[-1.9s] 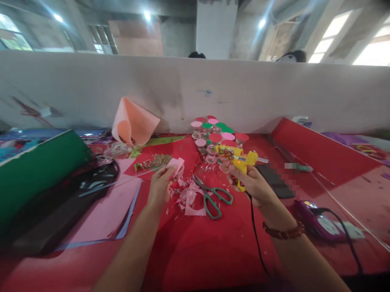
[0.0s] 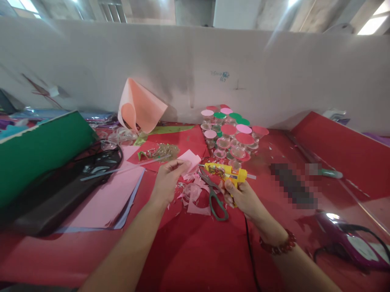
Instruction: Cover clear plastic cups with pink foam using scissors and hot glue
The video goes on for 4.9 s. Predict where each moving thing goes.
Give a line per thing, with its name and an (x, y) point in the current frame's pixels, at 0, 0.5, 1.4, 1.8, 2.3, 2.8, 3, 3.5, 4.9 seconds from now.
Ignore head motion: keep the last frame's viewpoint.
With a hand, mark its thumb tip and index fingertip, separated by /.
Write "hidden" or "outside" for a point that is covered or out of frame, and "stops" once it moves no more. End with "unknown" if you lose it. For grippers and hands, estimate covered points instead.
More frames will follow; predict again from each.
yellow hot glue gun: (231, 174) (231, 175) (227, 178) (225, 179) (221, 181) (226, 179) (225, 180) (226, 179) (265, 198)
pink foam square with clear plastic cup: (189, 161) (188, 161) (186, 161) (186, 161) (187, 162) (186, 161) (186, 161) (186, 160) (180, 157)
left hand: (190, 164)/(189, 169) (190, 163)/(189, 167) (188, 162)/(189, 165) (189, 163)/(189, 164) (191, 163)/(191, 164) (189, 162)/(189, 162) (189, 162)/(189, 163) (188, 163)/(188, 163) (189, 166)/(180, 151)
right hand: (224, 179)/(223, 191) (223, 180)/(223, 192) (218, 184)/(222, 196) (217, 186)/(222, 199) (212, 188)/(221, 201) (216, 186)/(223, 197) (214, 187)/(222, 197) (216, 185)/(222, 198) (219, 203)/(221, 191)

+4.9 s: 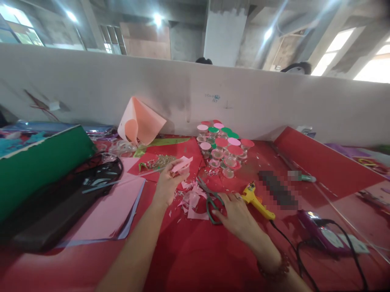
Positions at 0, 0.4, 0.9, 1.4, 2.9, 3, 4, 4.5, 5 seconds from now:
green-handled scissors: (211, 200) (219, 194) (210, 180) (206, 188) (208, 185) (206, 186) (209, 181) (211, 179) (204, 185)
pink foam square with clear plastic cup: (182, 166) (177, 163) (186, 163) (191, 167) (189, 166) stops
left hand: (190, 174)/(182, 161) (183, 170)/(171, 161) (181, 168)/(178, 163) (189, 171)/(185, 165) (188, 170)/(184, 164) (189, 170)/(185, 164) (188, 168)/(185, 165) (188, 171)/(185, 161) (187, 169)/(183, 166)
right hand: (217, 208)/(217, 198) (221, 202)/(219, 190) (211, 186)/(208, 172) (205, 191)/(199, 180) (209, 194)/(205, 179) (208, 195)/(205, 180) (208, 192)/(206, 177) (210, 190)/(208, 175) (206, 193)/(202, 182)

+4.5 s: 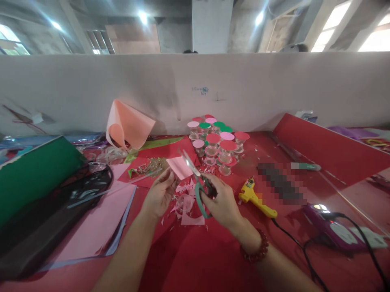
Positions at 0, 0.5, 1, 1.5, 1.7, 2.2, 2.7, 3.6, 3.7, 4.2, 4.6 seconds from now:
green-handled scissors: (200, 182) (194, 190) (203, 189) (208, 207) stops
pink foam square with clear plastic cup: (179, 169) (176, 169) (173, 168) (188, 176) (195, 180) (193, 192) (196, 192) (199, 188) (197, 187) (193, 186) (193, 186)
left hand: (177, 175)/(174, 164) (175, 173)/(171, 170) (171, 171)/(170, 166) (187, 180)/(181, 172) (195, 187)/(190, 176) (190, 189)/(191, 193) (192, 190)/(194, 175) (203, 197)/(194, 169) (202, 195)/(193, 170) (198, 192)/(195, 181) (200, 189)/(198, 189)
right hand: (201, 193)/(198, 177) (197, 198)/(193, 185) (207, 194)/(206, 188) (199, 187)/(197, 177) (203, 184)/(202, 190) (204, 193)/(204, 197) (206, 191)/(206, 193) (205, 181)/(205, 185) (205, 181)/(203, 183) (197, 193)/(196, 180) (194, 196)/(201, 180)

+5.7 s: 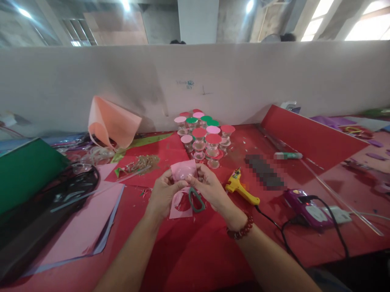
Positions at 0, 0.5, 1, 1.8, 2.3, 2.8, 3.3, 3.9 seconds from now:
pink foam square with clear plastic cup: (184, 173) (186, 176) (185, 177) (183, 177) (171, 182) (171, 181) (172, 180) (168, 181)
left hand: (191, 184)/(187, 171) (183, 175)/(180, 175) (180, 176)/(176, 177) (180, 177)/(181, 173) (163, 180)/(162, 183) (176, 189)/(174, 175) (174, 189)/(172, 176) (173, 188)/(170, 182)
right hand: (187, 177)/(189, 171) (186, 179)/(191, 173) (183, 184)/(186, 176) (190, 176)/(190, 171) (181, 171)/(179, 177) (172, 187)/(175, 175) (171, 190)/(175, 177) (170, 191)/(177, 178)

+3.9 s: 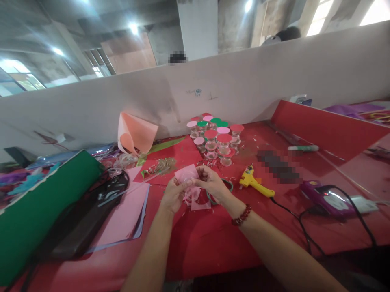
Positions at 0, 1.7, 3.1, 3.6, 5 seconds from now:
pink foam square with clear plastic cup: (187, 176) (179, 199) (149, 220) (167, 217) (161, 207)
left hand: (192, 181)/(189, 177) (180, 201)/(181, 194) (138, 224)/(141, 212) (167, 215)/(163, 214) (158, 203)/(160, 199)

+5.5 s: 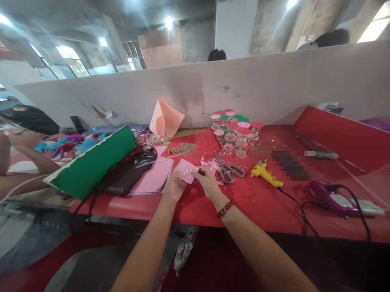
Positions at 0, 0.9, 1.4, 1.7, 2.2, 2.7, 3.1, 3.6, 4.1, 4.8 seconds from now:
pink foam square with clear plastic cup: (186, 171) (199, 162) (198, 163) (200, 164) (199, 164) (198, 166) (200, 164) (200, 165) (197, 161) (197, 160)
left hand: (182, 170)/(183, 166) (190, 161)/(192, 157) (191, 163)/(191, 165) (192, 166)/(192, 166) (192, 167)/(192, 167) (192, 167)/(192, 168) (194, 167)/(195, 167) (195, 168)/(196, 167) (193, 166)/(193, 165) (197, 168)/(194, 163)
right hand: (191, 173)/(194, 172) (203, 161)/(203, 158) (202, 162)/(204, 160) (202, 163)/(205, 159) (199, 166)/(201, 160) (198, 168)/(200, 161) (201, 164)/(202, 160) (201, 164)/(202, 160) (201, 167)/(203, 166) (202, 167)/(203, 170)

